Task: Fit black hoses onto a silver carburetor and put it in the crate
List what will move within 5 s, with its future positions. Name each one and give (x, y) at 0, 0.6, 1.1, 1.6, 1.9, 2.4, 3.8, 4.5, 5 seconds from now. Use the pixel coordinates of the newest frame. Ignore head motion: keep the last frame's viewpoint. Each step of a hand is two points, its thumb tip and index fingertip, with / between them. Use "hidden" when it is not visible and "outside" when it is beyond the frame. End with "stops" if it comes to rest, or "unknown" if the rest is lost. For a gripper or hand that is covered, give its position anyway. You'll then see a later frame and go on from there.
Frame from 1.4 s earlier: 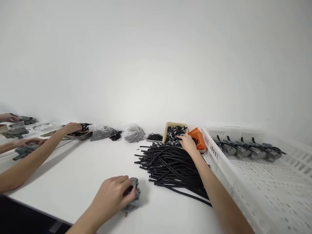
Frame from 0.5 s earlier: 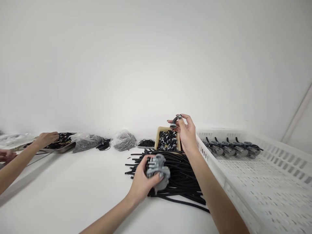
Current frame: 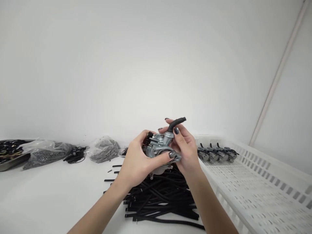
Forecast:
silver carburetor: (161, 150) (154, 156) (153, 155) (155, 154) (155, 156) (153, 156) (152, 157) (155, 157) (152, 157)
metal cap with short curved black hose: (175, 124) (167, 128) (166, 129) (164, 128) (165, 130) (166, 130) (162, 129) (166, 131) (166, 132)
left hand: (171, 153)/(162, 141) (166, 152)/(157, 144) (164, 148)/(157, 143) (166, 148)/(157, 142) (168, 149)/(158, 142) (166, 150)/(158, 140) (164, 149)/(159, 138) (166, 152)/(159, 143) (163, 150)/(158, 142)
right hand: (174, 127)/(166, 122) (167, 131)/(162, 129) (165, 132)/(162, 130) (162, 136)/(158, 128) (172, 128)/(157, 137) (162, 136)/(156, 138) (161, 136)/(155, 137) (168, 127)/(161, 134) (170, 127)/(158, 128)

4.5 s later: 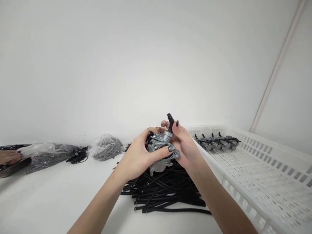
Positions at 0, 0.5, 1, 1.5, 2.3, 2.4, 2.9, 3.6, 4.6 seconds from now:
silver carburetor: (161, 151) (158, 151) (101, 121) (107, 122) (124, 127) (126, 127) (131, 128) (139, 130) (144, 133)
metal cap with short curved black hose: (171, 124) (171, 124) (68, 112) (80, 116) (103, 108) (105, 107) (113, 105) (123, 105) (135, 109)
long black hose with clip: hidden hidden hidden hidden (188, 124) (188, 125) (187, 126) (195, 130) (169, 118)
left hand: (172, 146)/(163, 136) (170, 143)/(162, 135) (79, 112)/(102, 112) (84, 120)/(105, 111) (110, 115)/(120, 116) (113, 116)/(123, 117) (122, 115)/(126, 118) (131, 115)/(134, 119) (141, 121)/(138, 121)
right hand: (174, 118)/(166, 127) (175, 119)/(162, 121) (152, 140)/(148, 138) (150, 151)/(148, 153) (173, 116)/(162, 121) (171, 117)/(161, 122) (168, 118)/(159, 125) (156, 131)/(161, 137) (164, 124)/(164, 130)

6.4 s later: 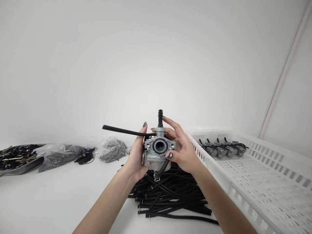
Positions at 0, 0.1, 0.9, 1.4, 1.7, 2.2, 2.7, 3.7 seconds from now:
silver carburetor: (158, 151) (156, 144) (142, 134) (143, 134) (146, 135) (156, 145) (167, 161) (184, 107)
metal cap with short curved black hose: (160, 120) (154, 115) (141, 112) (141, 112) (144, 113) (155, 117) (175, 132) (209, 87)
long black hose with clip: (145, 135) (146, 133) (150, 137) (153, 136) (156, 137) (158, 150) (164, 169) (191, 108)
left hand: (149, 122)/(161, 133) (146, 121)/(156, 129) (147, 123)/(136, 122) (147, 124)/(137, 125) (149, 124)/(142, 125) (146, 124)/(157, 130) (157, 131)/(170, 138) (124, 117)/(119, 110)
right hand: (165, 150)/(162, 118) (166, 138)/(167, 116) (166, 143)/(158, 145) (166, 139)/(161, 141) (160, 140)/(161, 128) (161, 137)/(158, 124) (174, 129)/(171, 131) (180, 112)/(202, 100)

